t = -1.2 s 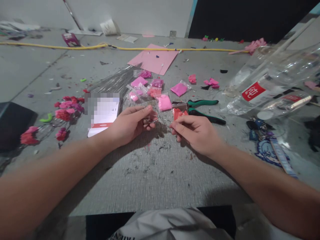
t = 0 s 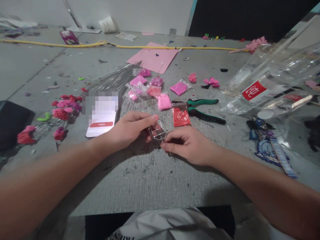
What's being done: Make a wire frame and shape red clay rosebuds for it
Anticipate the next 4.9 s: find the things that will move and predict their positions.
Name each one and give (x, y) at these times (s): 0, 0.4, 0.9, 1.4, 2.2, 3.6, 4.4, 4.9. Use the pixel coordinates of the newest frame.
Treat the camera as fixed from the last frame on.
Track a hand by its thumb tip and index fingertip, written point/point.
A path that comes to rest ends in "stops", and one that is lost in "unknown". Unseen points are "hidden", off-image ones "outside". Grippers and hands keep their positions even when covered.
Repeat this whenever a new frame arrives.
silver wire frame: (158, 131) (159, 128) (149, 119) (139, 110) stops
red clay lump: hidden hidden hidden hidden (174, 127) (166, 136) (153, 123) (151, 120)
left hand: (161, 117)/(158, 131) (159, 115)/(156, 122) (147, 113)/(148, 108) (162, 136)/(157, 135) (169, 138)/(165, 139) (171, 140)/(165, 150) (166, 121)/(157, 133) (160, 119)/(156, 128)
right hand: (159, 147)/(167, 153) (164, 136)/(171, 142) (183, 128)/(183, 126) (168, 124)/(175, 134) (166, 131)/(174, 131) (169, 138)/(175, 144) (159, 139)/(162, 130) (155, 147)/(155, 122)

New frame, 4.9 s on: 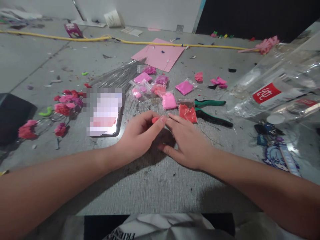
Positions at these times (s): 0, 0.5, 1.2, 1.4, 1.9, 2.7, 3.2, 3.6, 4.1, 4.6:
red clay lump: (155, 120) (166, 127) (165, 129) (169, 125) (171, 132) (173, 143) hidden hidden hidden (173, 150)
left hand: (166, 119)/(161, 128) (171, 128)/(171, 136) (171, 132)/(164, 136) (170, 128)/(167, 129) (157, 122)/(154, 123) (156, 120)/(153, 121) (144, 111)/(146, 110) (148, 108)/(149, 108) (140, 99)/(143, 100) (171, 143)/(165, 142)
right hand: (158, 148)/(159, 122) (172, 131)/(168, 128) (172, 133)/(165, 128) (169, 132)/(169, 130) (175, 127)/(188, 133) (159, 116)/(163, 114) (133, 180)/(132, 130) (148, 149)/(154, 114) (141, 185)/(139, 141) (173, 156)/(174, 150)

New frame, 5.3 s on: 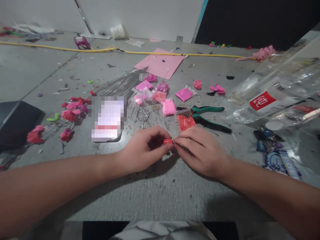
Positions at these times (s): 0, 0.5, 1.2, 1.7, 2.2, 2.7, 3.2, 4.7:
red clay lump: (168, 142) (170, 143) (165, 135) (164, 134) (165, 135) (165, 136) (165, 136) (171, 139)
left hand: (173, 145)/(170, 144) (173, 146)/(174, 143) (170, 137)/(169, 137) (170, 136)/(168, 136) (170, 138)/(169, 137) (170, 138)/(169, 138) (171, 137)/(169, 137) (174, 141)/(173, 137)
right hand: (176, 147)/(174, 144) (176, 148)/(175, 147) (178, 142)/(173, 140) (173, 147)/(174, 147) (169, 161)/(171, 153) (173, 145)/(174, 145) (170, 155)/(171, 150) (179, 143)/(176, 140)

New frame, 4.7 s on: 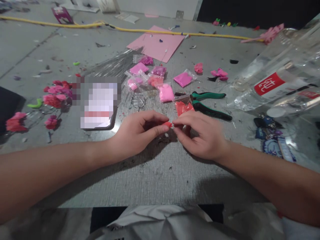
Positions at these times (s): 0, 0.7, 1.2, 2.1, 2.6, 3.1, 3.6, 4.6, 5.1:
red clay lump: (167, 125) (168, 128) (164, 121) (168, 122) (165, 121) (166, 116) (167, 112) stops
small red clay petal: hidden hidden hidden hidden hidden hidden hidden (170, 137) (189, 119)
left hand: (170, 127)/(169, 123) (170, 131)/(170, 127) (166, 125)/(166, 121) (166, 125)/(171, 120) (163, 124)/(167, 120) (165, 121)/(166, 117) (173, 132)/(168, 140) (167, 140)/(162, 146) (168, 138)/(169, 137)
right hand: (176, 130)/(172, 127) (182, 125)/(186, 133) (172, 126)/(173, 126) (172, 126)/(171, 128) (180, 115)/(178, 120) (176, 124)/(173, 125) (170, 137)/(164, 131) (167, 139)/(171, 137) (184, 122)/(187, 126)

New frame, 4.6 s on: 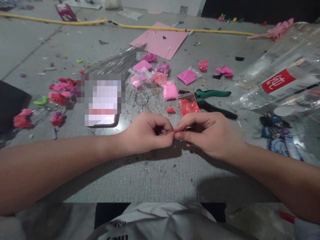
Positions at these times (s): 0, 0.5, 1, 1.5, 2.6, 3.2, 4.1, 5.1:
small red clay petal: (174, 134) (195, 116) (191, 112) (190, 124) (204, 150) (197, 149) (192, 141) (190, 138)
left hand: (171, 138)/(166, 143) (173, 135)/(173, 135) (172, 138)/(176, 140) (186, 120)/(182, 119) (201, 140)/(204, 153) (196, 143)/(195, 156) (192, 142)/(196, 150) (191, 141)/(192, 146)
right hand: (171, 137)/(176, 135) (190, 119)/(192, 123) (188, 114)/(192, 121) (188, 127)/(183, 137) (201, 152)/(191, 156) (188, 147)/(187, 153) (188, 140)/(185, 148) (188, 134)/(184, 147)

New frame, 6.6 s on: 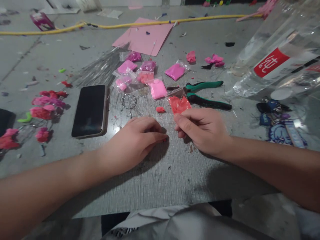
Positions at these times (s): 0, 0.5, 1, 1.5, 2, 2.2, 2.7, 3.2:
red clay lump: (160, 109) (161, 113) (162, 116) (166, 122) (164, 121) hidden hidden hidden
left hand: (160, 139)/(168, 139) (157, 117)/(165, 108) (165, 122)/(161, 116) (168, 125)/(167, 119) (165, 126)/(167, 123) (160, 119)/(162, 117) (160, 118)/(161, 114) (166, 130)/(164, 137)
right hand: (174, 118)/(178, 133) (174, 115)/(182, 133) (175, 120)/(171, 117) (172, 125)/(169, 126) (181, 111)/(187, 124) (172, 115)/(173, 119) (171, 122)/(165, 122) (163, 135)/(157, 133)

